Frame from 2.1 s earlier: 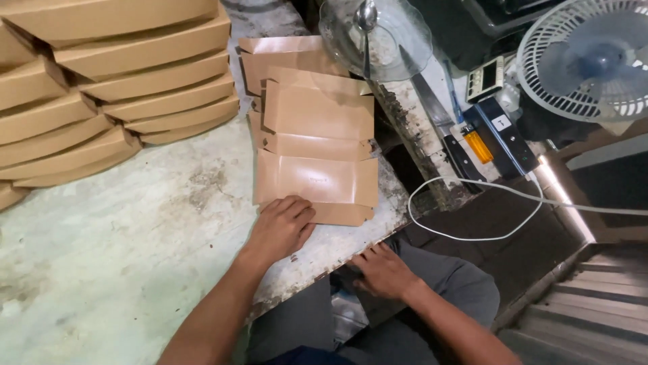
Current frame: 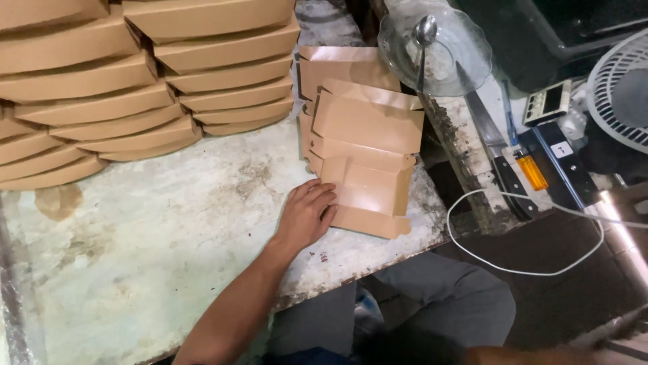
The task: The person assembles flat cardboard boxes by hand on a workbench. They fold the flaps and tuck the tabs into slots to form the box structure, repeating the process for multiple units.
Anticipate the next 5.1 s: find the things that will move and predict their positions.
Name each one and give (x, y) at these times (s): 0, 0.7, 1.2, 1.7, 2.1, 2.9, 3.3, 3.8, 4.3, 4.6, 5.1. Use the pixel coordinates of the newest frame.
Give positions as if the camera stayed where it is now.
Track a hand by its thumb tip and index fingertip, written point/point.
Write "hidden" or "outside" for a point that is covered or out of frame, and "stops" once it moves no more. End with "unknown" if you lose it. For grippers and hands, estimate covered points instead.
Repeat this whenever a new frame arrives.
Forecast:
brown cardboard folding box: (364, 157) (359, 154) (359, 155) (360, 156) (358, 155) (357, 158) (353, 157) (355, 150) (350, 154) (357, 157) (336, 173)
left hand: (335, 205)/(334, 196) (401, 224)/(388, 195) (372, 202)/(376, 199) (379, 207)/(382, 208) (378, 210)/(382, 212) (379, 219)/(384, 205) (374, 218)/(385, 203) (380, 219)/(383, 220) (356, 198)/(345, 179) (345, 214)/(348, 205) (374, 228)/(381, 221)

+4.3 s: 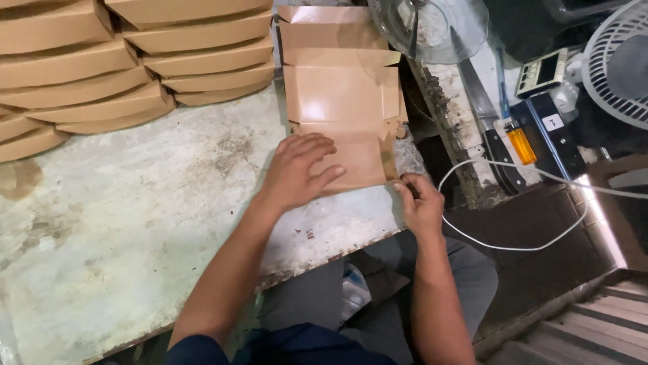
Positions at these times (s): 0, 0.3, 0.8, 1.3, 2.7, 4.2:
brown cardboard folding box: (339, 127) (347, 130) (324, 147) (316, 166) (314, 165) (308, 165)
left hand: (345, 173)/(334, 153) (333, 190)/(337, 181) (364, 204)/(371, 197) (373, 185)/(379, 180) (376, 184)/(391, 181) (371, 182)/(381, 176)
right hand: (395, 185)/(401, 184) (407, 184)/(424, 180) (384, 200)/(390, 190) (398, 184)/(412, 174) (391, 185)/(395, 184) (390, 187)/(393, 184)

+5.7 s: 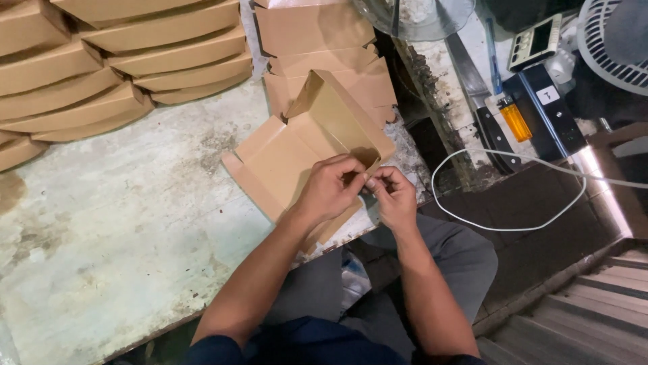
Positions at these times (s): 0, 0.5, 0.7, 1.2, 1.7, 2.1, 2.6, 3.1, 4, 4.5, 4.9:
brown cardboard folding box: (309, 152) (306, 154) (308, 155) (320, 161) (359, 161) (362, 183) (398, 154) (404, 149) (404, 143) (401, 143) (390, 145)
left hand: (364, 173)/(364, 177) (358, 176)/(358, 177) (360, 178)/(358, 180) (358, 181)/(357, 180) (306, 141)/(304, 115) (329, 165)/(330, 128) (367, 169)/(358, 154) (365, 174)/(361, 173) (367, 175)/(364, 176) (372, 180)/(377, 176) (385, 196)/(368, 142)
right hand: (369, 179)/(373, 178) (373, 178)/(380, 171) (374, 180)/(381, 171) (374, 177)/(389, 151) (406, 173)/(432, 148) (398, 168)/(413, 151) (380, 189)/(387, 176) (396, 180)/(396, 176) (386, 183)/(384, 179) (386, 184)/(387, 175) (383, 188)/(383, 181)

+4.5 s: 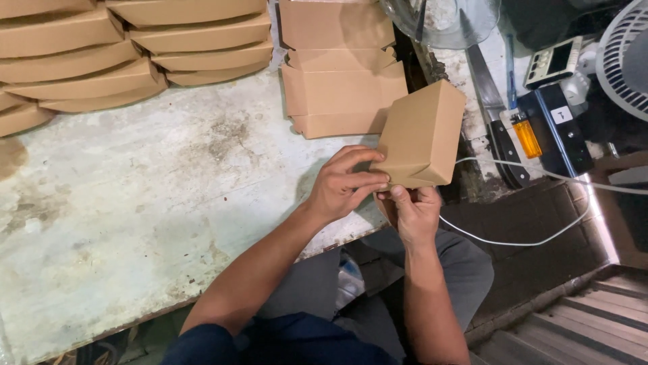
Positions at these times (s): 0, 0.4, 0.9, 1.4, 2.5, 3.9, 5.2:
brown cardboard folding box: (415, 147) (404, 148) (370, 145) (364, 145) (321, 153) (323, 162) (339, 134)
left hand: (384, 181)/(390, 178) (397, 199)/(387, 142) (345, 133)/(331, 120) (326, 149)/(301, 95) (387, 176)/(371, 170) (379, 205)/(367, 206) (382, 175)/(377, 184)
right hand: (394, 187)/(396, 178) (391, 190)/(391, 184) (369, 222)/(377, 183) (399, 180)/(428, 155) (393, 178)/(392, 168) (384, 182)/(386, 175) (393, 183)/(400, 180)

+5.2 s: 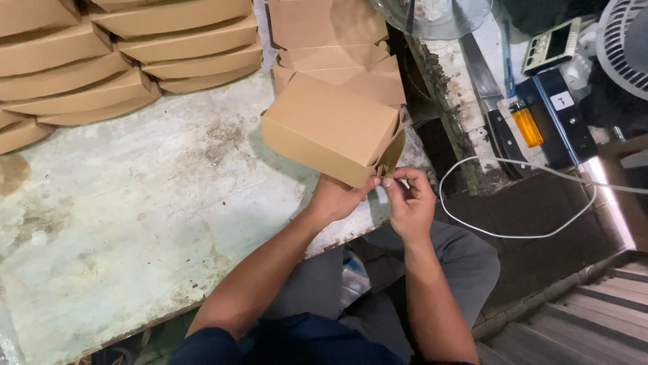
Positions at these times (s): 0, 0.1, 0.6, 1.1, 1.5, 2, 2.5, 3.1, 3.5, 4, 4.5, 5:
brown cardboard folding box: (332, 132) (332, 131) (329, 141) (316, 151) (325, 148) (346, 132) (370, 116) (387, 121) (388, 112) stops
left hand: (377, 171)/(372, 181) (378, 176)/(372, 188) (366, 182)/(371, 192) (365, 183)/(365, 196) (371, 189)/(368, 204) (372, 179)/(384, 165) (317, 140)/(307, 130) (350, 173)/(335, 152) (356, 180)/(347, 157) (360, 179)/(350, 159) (362, 180)/(353, 159) (366, 182)/(355, 159)
right hand: (389, 178)/(397, 175) (390, 178)/(397, 175) (384, 179)/(389, 175) (380, 180)/(379, 177) (376, 182)/(386, 172) (390, 173)/(407, 161) (423, 162)/(424, 156) (362, 182)/(365, 181) (367, 180)/(373, 177) (365, 184)/(375, 174) (367, 183)/(377, 175) (370, 182)/(376, 173)

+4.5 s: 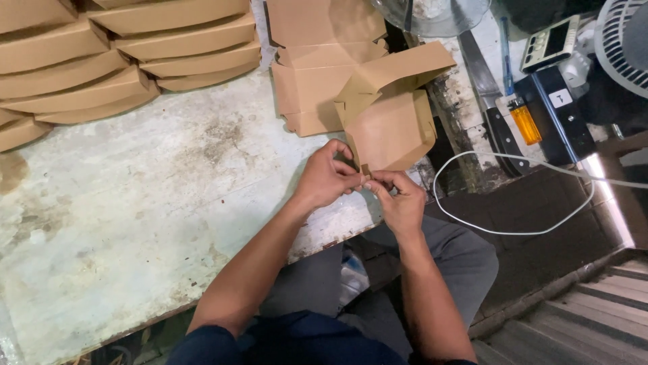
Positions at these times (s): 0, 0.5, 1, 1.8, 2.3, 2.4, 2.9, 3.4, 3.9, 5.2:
right hand: (365, 181)/(375, 174) (369, 180)/(374, 172) (369, 181)/(375, 171) (370, 183)/(376, 173) (371, 182)/(375, 174) (374, 180)/(377, 173) (378, 184)/(380, 171) (377, 182)/(383, 172) (378, 179)/(381, 169) (367, 188)/(367, 173)

